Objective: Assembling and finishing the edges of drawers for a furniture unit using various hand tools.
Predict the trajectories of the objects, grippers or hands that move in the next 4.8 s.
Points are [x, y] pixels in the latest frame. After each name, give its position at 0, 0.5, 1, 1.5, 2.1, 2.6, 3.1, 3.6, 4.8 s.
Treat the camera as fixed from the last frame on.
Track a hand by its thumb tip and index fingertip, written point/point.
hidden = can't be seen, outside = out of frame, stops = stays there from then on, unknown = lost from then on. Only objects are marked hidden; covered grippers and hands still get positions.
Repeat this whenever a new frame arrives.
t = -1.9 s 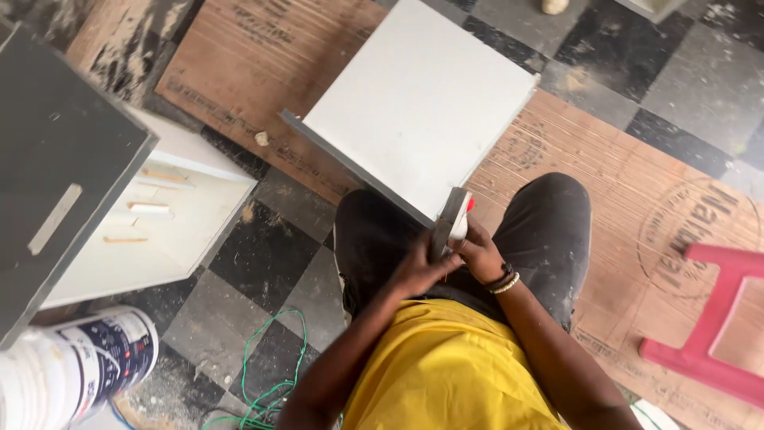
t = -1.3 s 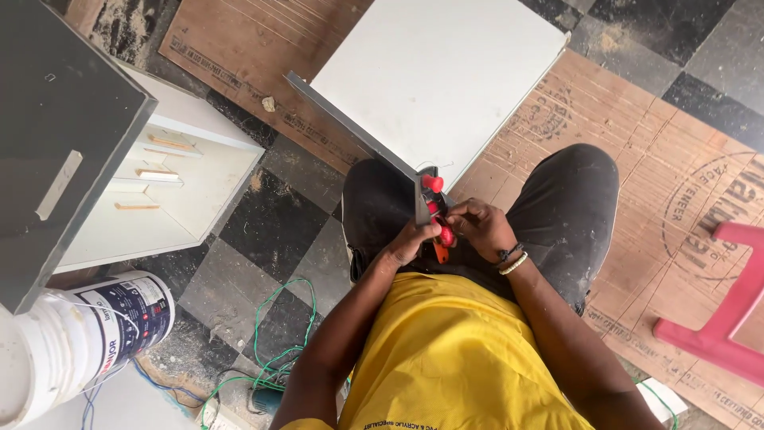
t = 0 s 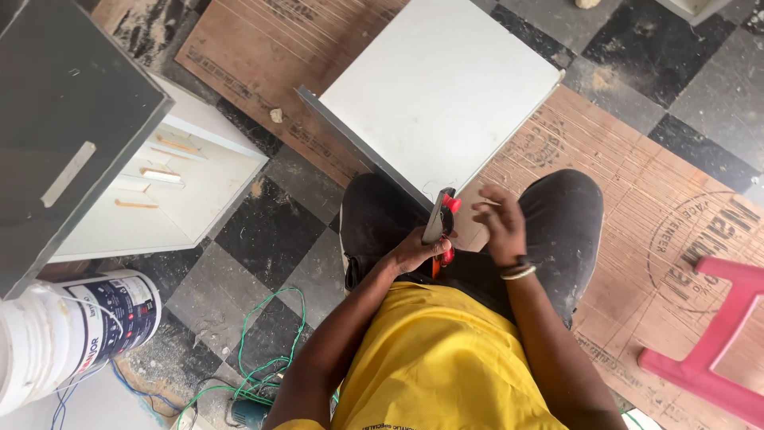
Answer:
hand plane with red knob and handle: [442, 227] [457, 242] [470, 250] [419, 228] [403, 244] [394, 254] [434, 289] [376, 242] [369, 205]
white drawer with grey front: [434, 96] [434, 96] [434, 96] [434, 96] [434, 96] [434, 96] [434, 96] [434, 96] [360, 188]
left hand: [448, 245]/[454, 238] [462, 269]/[457, 257] [468, 278]/[454, 266] [418, 233]/[432, 240] [392, 256]/[395, 255] [348, 222]/[341, 206] [290, 188]/[266, 164] [307, 181]/[294, 161] [405, 285]/[382, 272]
right hand: [490, 203]/[488, 193] [486, 206]/[473, 200] [545, 219]/[530, 227] [652, 247]/[714, 241] [412, 251]/[408, 242] [399, 272]/[398, 249] [438, 309]/[435, 290] [379, 262]/[378, 243] [375, 215]/[377, 205]

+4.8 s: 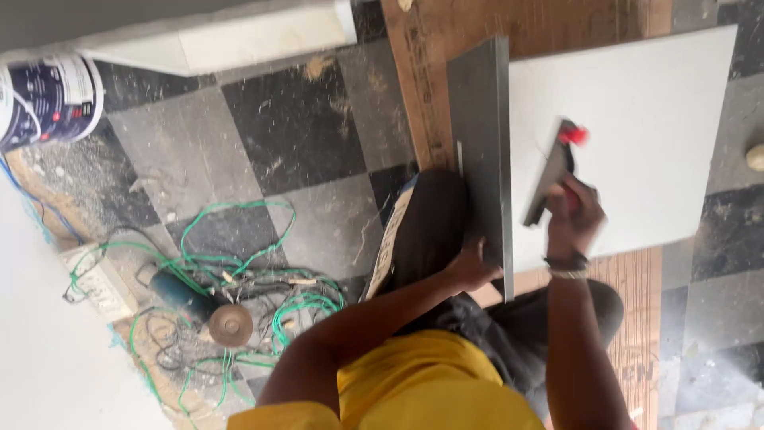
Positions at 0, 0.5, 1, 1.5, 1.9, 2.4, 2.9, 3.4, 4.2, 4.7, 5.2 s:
hand plane with red knob and handle: [557, 171] [614, 261] [607, 255] [508, 218] [495, 253] [566, 146] [561, 56] [510, 275] [587, 46] [556, 141] [530, 212]
white drawer with grey front: [600, 153] [602, 121] [600, 96] [660, 141] stops
left hand: [502, 272]/[480, 236] [536, 216]/[495, 186] [505, 145]/[479, 122] [465, 169]/[485, 181] [463, 186]/[490, 194] [480, 226]/[507, 227] [470, 227]/[484, 235] [476, 209]/[499, 217] [482, 221]/[498, 226] [485, 202]/[507, 207] [495, 200]/[517, 202]
right hand: [557, 188]/[565, 177] [612, 270]/[619, 261] [608, 263]/[616, 254] [495, 240]/[508, 223] [478, 271]/[491, 255] [540, 172]/[559, 159] [571, 31]/[577, 38] [490, 294]/[504, 281] [574, 43]/[587, 34] [539, 164]/[566, 136] [514, 228]/[526, 215]

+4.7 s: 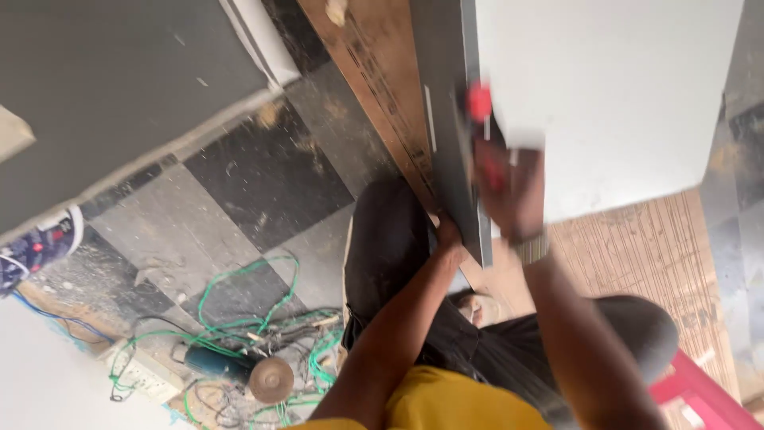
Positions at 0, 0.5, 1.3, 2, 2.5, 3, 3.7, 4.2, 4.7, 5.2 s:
hand plane with red knob and handle: [485, 137] [484, 218] outside [475, 249] [482, 75] [475, 151] [467, 240] [495, 87] [492, 205] [490, 294]
left hand: [440, 204]/[464, 202] [450, 200]/[471, 195] [444, 213]/[464, 211] [441, 208]/[459, 209] [445, 217]/[464, 215] [449, 220]/[465, 222] [442, 216]/[462, 213] [455, 232]/[474, 231] [450, 232]/[468, 233] [445, 227]/[470, 228]
right hand: [477, 165]/[493, 131] [475, 240]/[482, 223] outside [464, 269]/[472, 253] [466, 105]/[477, 85] unknown

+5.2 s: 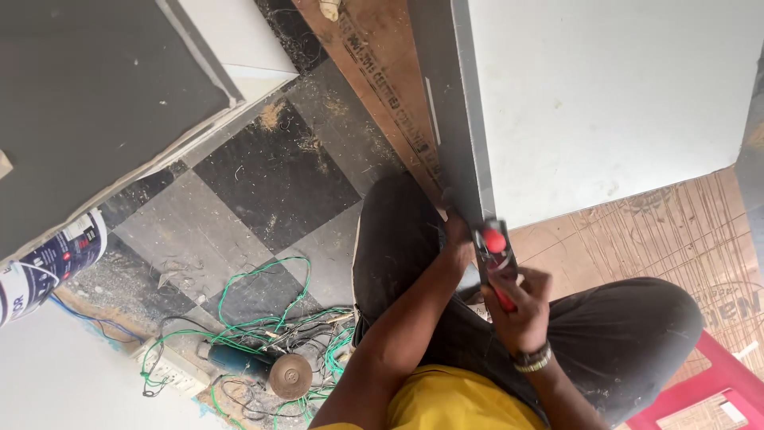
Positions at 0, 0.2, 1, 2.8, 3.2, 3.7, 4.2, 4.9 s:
hand plane with red knob and handle: [498, 269] [489, 222] hidden hidden [498, 273] [493, 160] [550, 191] [637, 238]
left hand: [452, 199]/[478, 198] [453, 198]/[480, 199] [457, 207]/[475, 208] [461, 213]/[479, 214] [463, 191]/[477, 190] [465, 199]/[489, 193] [467, 196]/[489, 192] [455, 191]/[452, 180]
right hand: [486, 293]/[494, 275] [479, 249]/[487, 231] unknown

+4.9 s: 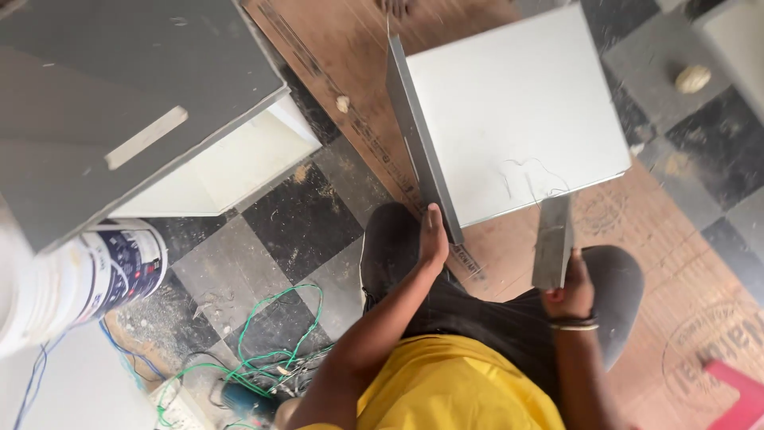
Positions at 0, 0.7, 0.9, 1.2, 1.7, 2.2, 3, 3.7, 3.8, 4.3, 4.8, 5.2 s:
hand plane with red knob and handle: [553, 242] [518, 269] [515, 268] [522, 269] [484, 272] [478, 281] [460, 292] [457, 283] [453, 280] [419, 276] [432, 264] [427, 188]
long file with yellow and black handle: hidden hidden hidden hidden hidden [241, 151] [257, 275] [318, 254] stops
left hand: [432, 207]/[431, 205] [493, 268]/[497, 260] [442, 239]/[446, 238] [294, 245]/[278, 235] [420, 53]/[428, 57] [272, 198]/[277, 200] [292, 295]/[289, 298] [417, 256]/[404, 253] [404, 249]/[402, 248] [402, 251]/[426, 253] [416, 251]/[438, 244] [434, 264]/[455, 265]
right hand: [578, 246]/[560, 242] [549, 270]/[503, 262] [546, 273]/[498, 261] [554, 275]/[512, 253] [505, 275]/[474, 265] [497, 287]/[469, 275] [472, 301]/[456, 282] [470, 294]/[457, 275] [463, 293]/[454, 273] [416, 300]/[420, 280] [425, 280]/[431, 270] [420, 207]/[426, 196]

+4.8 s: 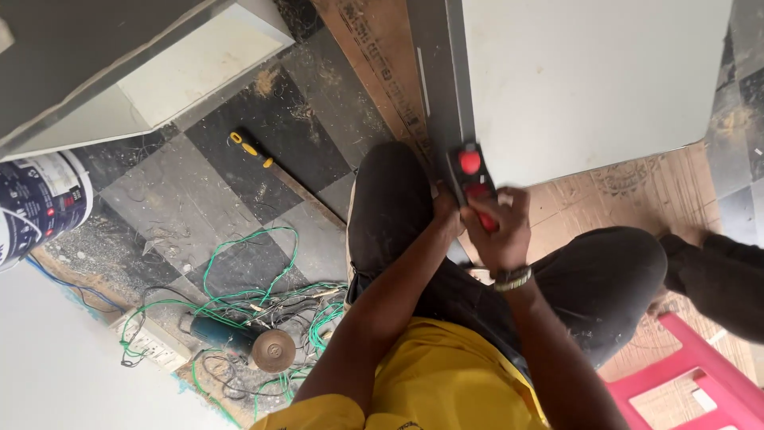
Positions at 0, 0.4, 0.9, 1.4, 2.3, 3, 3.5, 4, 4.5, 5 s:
hand plane with red knob and handle: [476, 189] [486, 77] outside [497, 82] [485, 208] [494, 17] outside [552, 107] [605, 225] [573, 248]
left hand: [441, 177]/[467, 169] [461, 193]/[487, 195] [467, 203]/[495, 216] [462, 207]/[485, 216] [449, 191]/[474, 193] [459, 205]/[479, 210] [455, 196]/[479, 204] [460, 201]/[486, 214] [463, 202]/[484, 213] [462, 204]/[440, 195]
right hand: [465, 210]/[475, 197] [471, 106]/[482, 90] [489, 14]/outside unknown

